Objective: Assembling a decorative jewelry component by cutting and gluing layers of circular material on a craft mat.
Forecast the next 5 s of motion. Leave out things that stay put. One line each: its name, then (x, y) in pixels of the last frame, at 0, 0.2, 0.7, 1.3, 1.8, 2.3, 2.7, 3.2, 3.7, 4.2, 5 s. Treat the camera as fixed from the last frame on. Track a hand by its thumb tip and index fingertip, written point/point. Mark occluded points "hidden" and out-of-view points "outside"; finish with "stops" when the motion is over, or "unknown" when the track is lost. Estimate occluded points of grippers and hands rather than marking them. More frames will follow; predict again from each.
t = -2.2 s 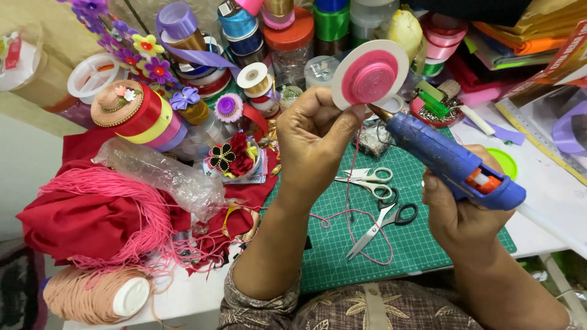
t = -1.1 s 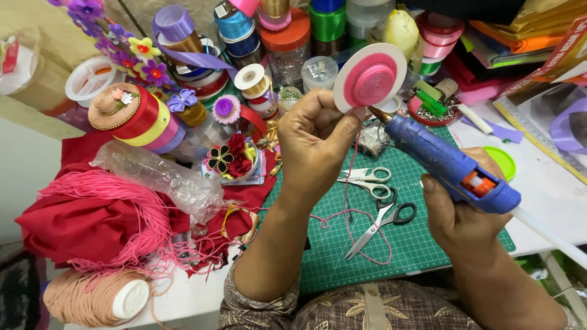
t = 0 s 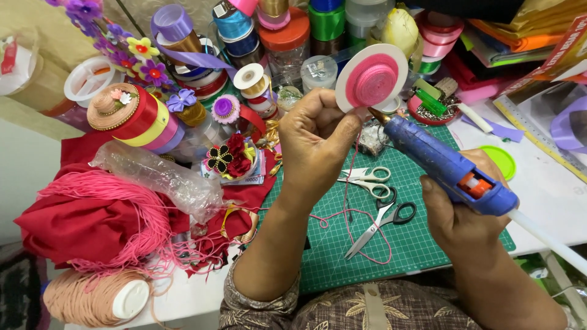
white disc with pink coiled center (miniature hat): (371, 80) (370, 79) (372, 82) (372, 84) (380, 92) (378, 90) (304, 59) (297, 65) (306, 66) (301, 63) (333, 82)
blue hot glue gun: (445, 163) (456, 158) (473, 147) (474, 146) (486, 140) (481, 145) (445, 146) (406, 133) (425, 172) stops
long strand of pink cord: (347, 197) (346, 197) (347, 197) (347, 197) (347, 197) (347, 199) (335, 187) (329, 189) (328, 190) (346, 185) (377, 182)
left hand: (366, 111)/(358, 110) (364, 110)/(356, 111) (366, 111)/(359, 109) (366, 112)/(359, 109) (371, 119)/(367, 116) (368, 116)/(366, 109) (309, 96)/(302, 85) (298, 95)/(292, 93) (305, 95)/(301, 92) (300, 94)/(297, 90) (329, 108)/(325, 101)
right hand: (429, 176)/(446, 168) (439, 172)/(456, 165) (452, 167)/(487, 146) (452, 166)/(485, 146) (462, 160)/(478, 151) (458, 165)/(486, 148) (439, 166)/(443, 158) (406, 149)/(413, 151) (391, 180)/(398, 160) (324, 125)/(327, 111) (360, 104)/(363, 101)

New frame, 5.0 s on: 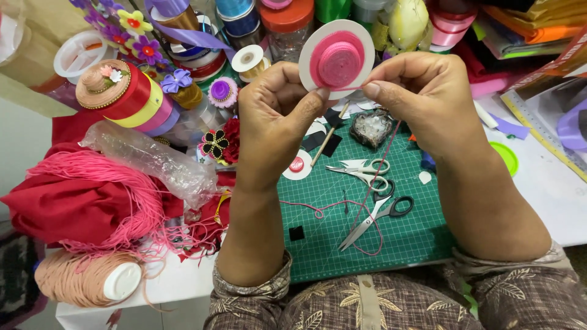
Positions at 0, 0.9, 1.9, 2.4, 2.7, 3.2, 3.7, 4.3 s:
white disc with pink coiled center (miniature hat): (337, 60) (358, 59) (355, 56) (351, 55) (349, 56) (353, 53) (350, 51) (354, 57)
left hand: (331, 89)/(327, 81) (344, 92)/(339, 69) (362, 91)/(345, 59) (358, 88)/(340, 57) (356, 89)/(346, 72) (356, 90)/(347, 68) (356, 89)/(343, 66) (354, 91)/(345, 77)
right hand: (364, 87)/(367, 84) (374, 82)/(381, 89) (369, 80)/(382, 90) (372, 77)/(373, 81) (370, 83)/(374, 85) (371, 77)/(376, 86) (363, 88)/(371, 93) (368, 79)/(379, 92)

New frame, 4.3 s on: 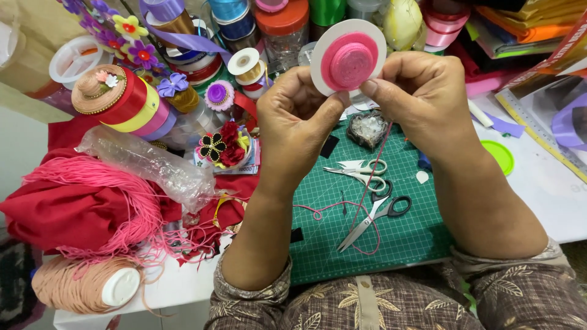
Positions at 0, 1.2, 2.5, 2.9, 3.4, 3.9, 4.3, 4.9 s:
white disc with pink coiled center (miniature hat): (349, 59) (341, 63) (345, 67) (349, 54) (342, 62) (350, 56) (350, 61) (342, 74)
left hand: (349, 93)/(340, 79) (344, 97)/(336, 78) (350, 99)/(343, 80) (358, 92)/(337, 61) (341, 95)/(320, 55) (347, 92)/(322, 50) (354, 94)/(326, 47) (344, 88)/(293, 23)
right hand: (363, 81)/(374, 93) (360, 85)/(367, 89) (358, 91)/(366, 97) (359, 81)/(367, 96) (362, 90)/(368, 90) (364, 84)/(372, 88) (358, 88)/(364, 95) (352, 91)/(372, 109)

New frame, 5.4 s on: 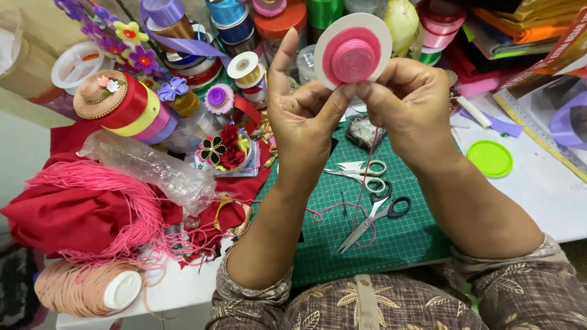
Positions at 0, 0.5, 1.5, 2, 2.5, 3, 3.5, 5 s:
white disc with pink coiled center (miniature hat): (353, 53) (308, 58) hidden hidden hidden (307, 51) (327, 68) (347, 70)
black-handled scissors: (371, 217) (371, 217) (374, 219) (385, 222) (360, 195) (371, 196) stops
long strand of pink cord: (368, 170) (388, 167) hidden hidden hidden (302, 190) (316, 174) (322, 176)
left hand: (351, 88)/(288, 34) (301, 87)/(221, 21) unknown
right hand: (359, 82)/(364, 93) (373, 105)/(376, 103) (384, 219)/(380, 208) (399, 223)/(393, 216) (363, 192)/(353, 171) (311, 127)/(319, 89) (336, 101)/(340, 105) (341, 98)/(333, 88)

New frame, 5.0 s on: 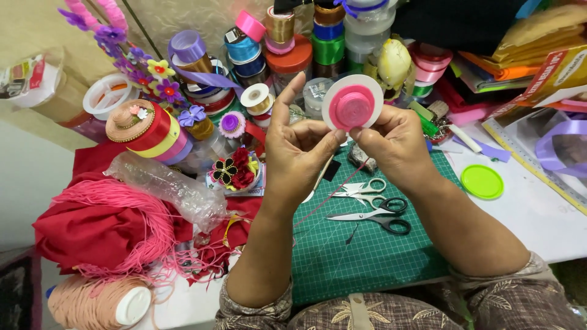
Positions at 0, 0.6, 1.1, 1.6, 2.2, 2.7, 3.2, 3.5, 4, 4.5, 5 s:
white disc with pink coiled center (miniature hat): (353, 105) (353, 101) (355, 105) (366, 122) (365, 129) (154, 19) outside outside (316, 83) (408, 128) (412, 135)
long strand of pink cord: (331, 196) (335, 194) (333, 191) (335, 192) (335, 197) (288, 233) (270, 225) (275, 224) (332, 201) (295, 213) (298, 207)
left hand: (346, 132)/(302, 77) (347, 124)/(292, 74) (348, 129)/(293, 73) (353, 141)/(305, 77) (351, 147)/(315, 79) (174, 37)/(93, 17) outside outside (323, 111)/(269, 79) (400, 154)/(368, 105) (405, 155)/(371, 108)
right hand: (347, 128)/(340, 119) (348, 128)/(344, 117) (355, 127)/(354, 110) (382, 107)/(375, 108) (377, 111)/(374, 114) (455, 68)/(450, 38) (444, 70)/(438, 52) (425, 82)/(422, 68) (329, 151)/(327, 110) (401, 176)/(402, 161) (408, 155)/(409, 157)

